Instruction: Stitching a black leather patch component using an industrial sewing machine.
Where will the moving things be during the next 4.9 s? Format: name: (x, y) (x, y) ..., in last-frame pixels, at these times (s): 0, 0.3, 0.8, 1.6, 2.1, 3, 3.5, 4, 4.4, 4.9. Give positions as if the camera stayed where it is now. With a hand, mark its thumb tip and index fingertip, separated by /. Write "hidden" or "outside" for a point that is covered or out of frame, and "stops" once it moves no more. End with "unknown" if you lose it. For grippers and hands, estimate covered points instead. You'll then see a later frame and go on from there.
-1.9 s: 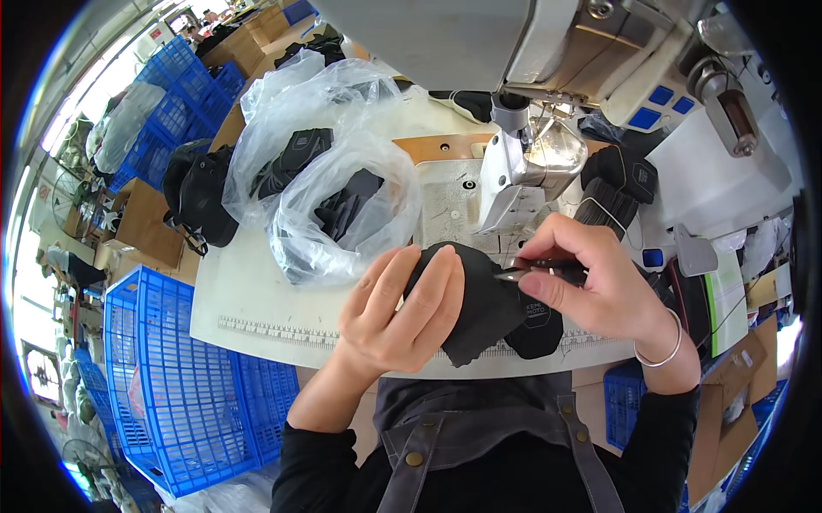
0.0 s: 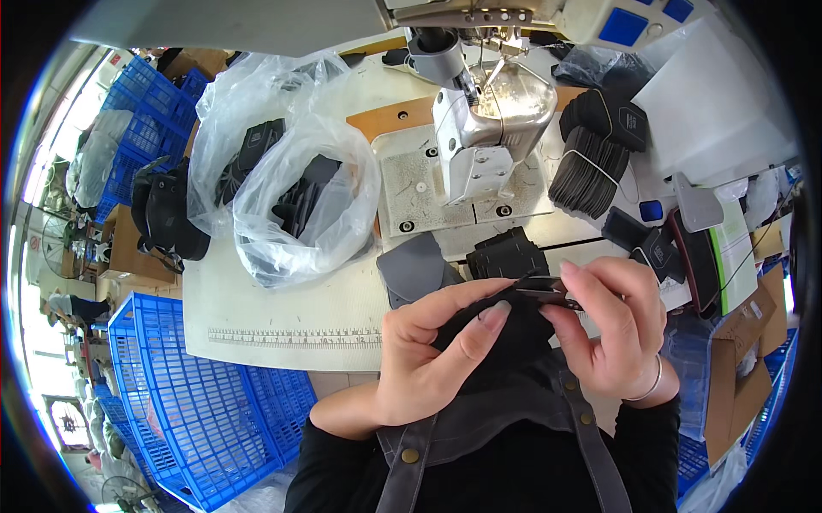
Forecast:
black leather patch: (503, 326) (506, 325) (511, 320) (509, 322) (510, 320) (509, 316) (510, 316) (524, 321) (507, 315) (505, 319)
black-handled thread snips: (560, 292) (559, 291) (570, 307) (562, 297) (558, 292) (562, 294) (551, 292) (576, 275) (550, 302) (551, 296)
left hand: (496, 320)/(506, 280) (497, 320)/(503, 281) (505, 310)/(510, 276) (502, 315)/(516, 274) (503, 319)/(508, 273) (500, 312)/(506, 270) (500, 312)/(507, 269) (519, 326)/(525, 284) (500, 313)/(506, 271) (502, 314)/(512, 273)
right hand: (551, 301)/(571, 263) (548, 299)/(568, 264) (566, 312)/(592, 269) (553, 302)/(575, 264) (540, 302)/(569, 262) (546, 303)/(574, 267) (535, 300)/(563, 267) (548, 295)/(574, 239) (541, 307)/(559, 270) (541, 304)/(559, 264)

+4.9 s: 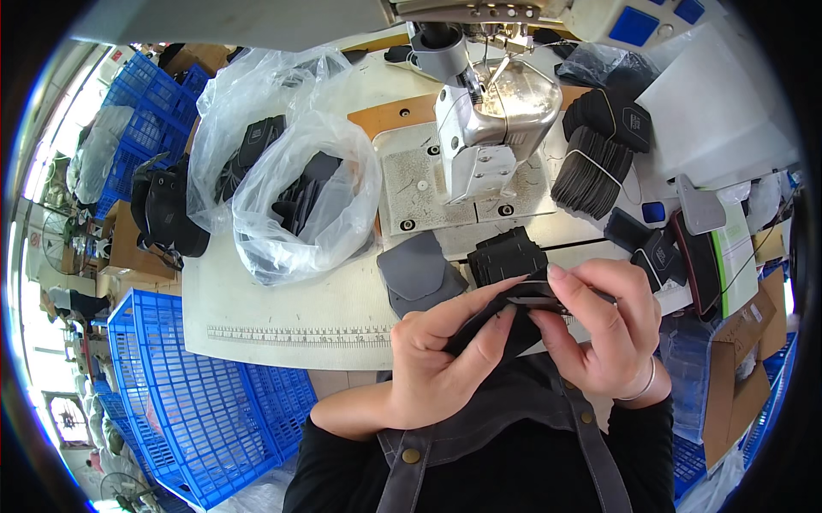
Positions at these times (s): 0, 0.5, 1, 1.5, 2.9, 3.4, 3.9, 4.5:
black leather patch: (506, 321) (515, 312) (518, 307) (522, 305) (474, 265) (482, 268) (486, 281) (484, 284)
black-handled thread snips: (552, 299) (618, 329) (581, 331) (642, 321) (577, 296) (576, 285) (652, 230) (647, 229)
left hand: (503, 315)/(514, 275) (505, 311)/(515, 269) (513, 318)/(495, 284) (514, 308)/(499, 311) (486, 321)/(476, 335) (490, 328)/(481, 341) (495, 327)/(494, 331) (485, 343)/(488, 350)
right hand: (543, 306)/(561, 267) (566, 301)/(595, 257) (510, 341)/(539, 304) (562, 355)/(577, 334) (558, 311)/(585, 273) (557, 315)/(576, 258) (681, 211)/(643, 183) (612, 279)/(598, 268)

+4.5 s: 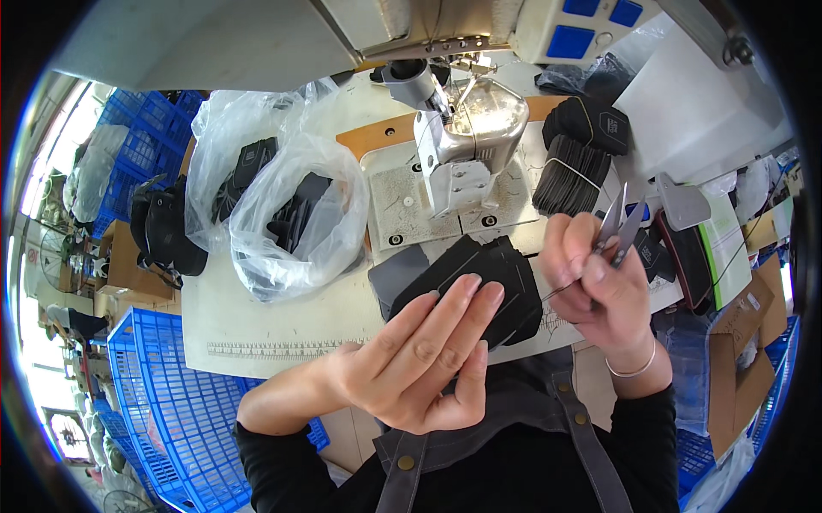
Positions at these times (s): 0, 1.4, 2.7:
black leather patch: (462, 290) (454, 294) (470, 331)
black-handled thread snips: (618, 228) (597, 281) (597, 296)
left hand: (466, 346)/(468, 352) (454, 353)/(463, 354) (468, 367)/(472, 371)
right hand: (585, 278)/(572, 269) (566, 314)/(574, 267) (558, 350)/(555, 327)

